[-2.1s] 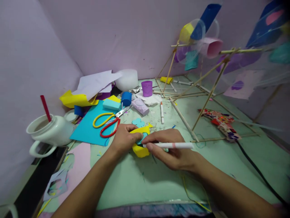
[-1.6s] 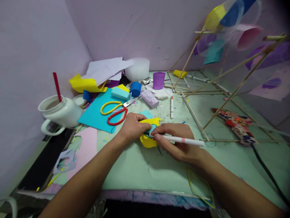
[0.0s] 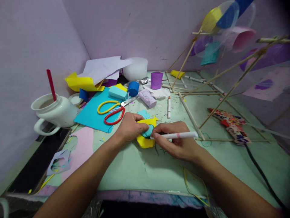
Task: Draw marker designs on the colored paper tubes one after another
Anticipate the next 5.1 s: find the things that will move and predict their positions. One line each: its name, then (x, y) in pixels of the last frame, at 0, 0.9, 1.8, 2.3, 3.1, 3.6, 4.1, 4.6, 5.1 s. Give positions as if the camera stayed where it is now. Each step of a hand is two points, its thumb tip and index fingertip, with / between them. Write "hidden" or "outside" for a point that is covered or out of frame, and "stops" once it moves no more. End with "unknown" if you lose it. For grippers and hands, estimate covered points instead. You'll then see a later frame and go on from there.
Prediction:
yellow paper tube: (146, 133) (148, 131) (160, 112) (152, 123) (149, 122) (149, 121) (151, 121) (150, 121) (145, 115)
teal paper heart cutout: (148, 131) (147, 130) (155, 119) (147, 130) (147, 129) (147, 129) (149, 129) (147, 129) (145, 122)
white marker with green tip: (174, 136) (187, 112) (191, 111) (178, 117) (191, 113) (190, 113) (189, 114) (194, 114) (186, 118)
left hand: (148, 127)/(144, 129) (151, 124)/(150, 123) (160, 120)/(159, 112) (147, 109)/(155, 111) (147, 110)/(154, 111) (148, 111)/(154, 111) (152, 111)/(155, 114) (148, 111)/(154, 112) (144, 107)/(148, 106)
right hand: (156, 135)/(154, 141) (170, 108)/(167, 101) (173, 108)/(178, 98) (163, 114)/(163, 104) (174, 109)/(167, 113) (171, 109)/(166, 112) (169, 111)/(164, 113) (174, 110)/(167, 113) (167, 113)/(168, 105)

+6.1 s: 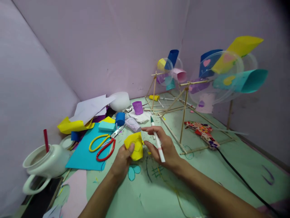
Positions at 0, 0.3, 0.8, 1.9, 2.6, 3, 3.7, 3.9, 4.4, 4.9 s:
yellow paper tube: (135, 147) (136, 152) (135, 145) (141, 148) (137, 144) (141, 145) (137, 144) (137, 144) (138, 148) (133, 143)
white marker with green tip: (158, 142) (156, 146) (155, 147) (156, 149) (160, 145) (154, 144) (156, 143) (156, 144) (157, 141) (154, 144)
left hand: (135, 142)/(137, 139) (145, 153)/(144, 146) (143, 147)/(141, 143) (138, 155)/(140, 136) (144, 154)/(140, 139) (147, 155)/(142, 141) (142, 151)/(139, 141) (141, 150)/(137, 141) (140, 151)/(138, 142) (134, 145)/(132, 138)
right hand: (147, 143)/(146, 132) (147, 145)/(144, 141) (148, 144)/(143, 140) (142, 147)/(149, 142) (146, 151)/(157, 134) (142, 156)/(150, 138) (142, 150)/(152, 135) (141, 150)/(152, 136) (141, 148)/(151, 135) unknown

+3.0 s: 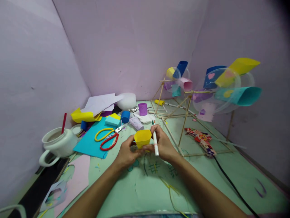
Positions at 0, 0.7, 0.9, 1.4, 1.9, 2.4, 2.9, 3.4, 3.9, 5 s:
yellow paper tube: (143, 139) (139, 138) (139, 138) (140, 142) (136, 137) (132, 135) (135, 138) (137, 141) (140, 138) (119, 125)
teal paper heart cutout: (133, 165) (133, 165) (133, 165) (133, 165) (133, 165) (133, 165) (133, 165) (133, 165) (133, 165) (142, 135)
white marker with green tip: (155, 140) (157, 139) (156, 140) (157, 138) (154, 140) (151, 143) (161, 135) (157, 138) (161, 135) (155, 131)
left hand: (147, 148)/(144, 137) (143, 145)/(141, 137) (142, 145)/(139, 137) (142, 144)/(140, 137) (136, 138)/(135, 133) (132, 137)/(133, 132) (138, 140)/(135, 135) (138, 146)/(132, 137) (132, 136)/(135, 137) (111, 128)/(117, 125)
right hand: (142, 148)/(151, 134) (143, 143)/(154, 132) stops

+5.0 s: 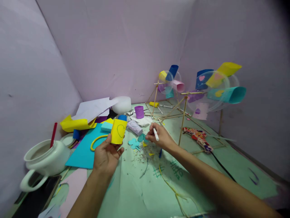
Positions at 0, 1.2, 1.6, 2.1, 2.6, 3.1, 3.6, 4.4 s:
yellow paper tube: (118, 131) (139, 144) (136, 144) (135, 142) (134, 141) (133, 142) stops
white marker with green tip: (155, 134) (164, 130) (173, 113) (174, 99) (162, 128) (161, 124) stops
white marker with orange tip: (156, 126) (156, 126) (156, 126) (156, 126) (156, 126) (156, 126) (147, 139) (142, 130)
left hand: (111, 135)/(117, 131) (145, 148)/(141, 142) (140, 145)/(137, 142) (140, 142)/(136, 141) (139, 142)/(136, 141) (137, 144)/(136, 142) stops
right hand: (147, 137)/(150, 132) (143, 142)/(148, 136) (168, 125)/(156, 131) (172, 124)/(163, 127) (162, 137)/(155, 126) (156, 132)/(150, 133) (153, 134)/(151, 137) (151, 130)/(151, 132)

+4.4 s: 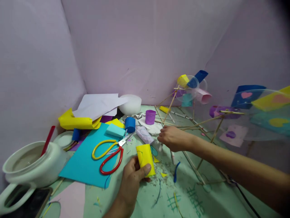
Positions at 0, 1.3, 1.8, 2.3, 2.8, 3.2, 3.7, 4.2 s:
yellow paper tube: (145, 160) (155, 164) (154, 164) (155, 163) (151, 157) (152, 156) (153, 156) (149, 153)
white marker with orange tip: (161, 146) (202, 170) (194, 159) (194, 172) (196, 169) (191, 168) (191, 177) (194, 171)
left hand: (151, 164)/(147, 157) (165, 170)/(156, 159) (165, 170)/(153, 157) (166, 170)/(154, 158) (159, 162)/(148, 154) (162, 171)/(152, 154) (165, 171)/(151, 152) (160, 170)/(148, 150)
right hand: (165, 143)/(165, 145) (187, 162)/(180, 165) (186, 154)/(179, 156) (184, 165)/(178, 170) (186, 163)/(179, 168) (181, 162)/(175, 169) (181, 171)/(173, 175) (184, 165)/(178, 173)

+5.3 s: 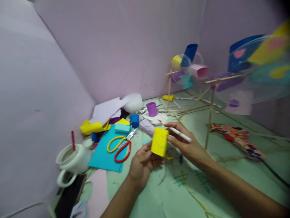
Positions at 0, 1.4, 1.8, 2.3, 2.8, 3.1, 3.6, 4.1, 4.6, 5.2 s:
yellow paper tube: (159, 142) (154, 144) (153, 143) (152, 142) (150, 140) stops
white marker with orange tip: (179, 134) (183, 135) (185, 136) (177, 143) (179, 141) (186, 136) (186, 138) (179, 143) (179, 147) (181, 143)
left hand: (153, 151)/(156, 142) (159, 152)/(155, 142) (155, 150)/(155, 144) (156, 150)/(155, 143) (154, 147)/(152, 142) (149, 145)/(151, 142) (150, 146)/(152, 141) (148, 145)/(150, 141) (153, 146)/(153, 141) (151, 145)/(151, 140)
right hand: (166, 137)/(164, 127) (175, 133)/(170, 135) (176, 134)/(170, 136) (169, 142)/(165, 146) (170, 138)/(166, 143) (178, 133)/(172, 136) (175, 135)/(169, 136) (172, 141)/(167, 145) (171, 145)/(166, 149) (174, 141)/(169, 146)

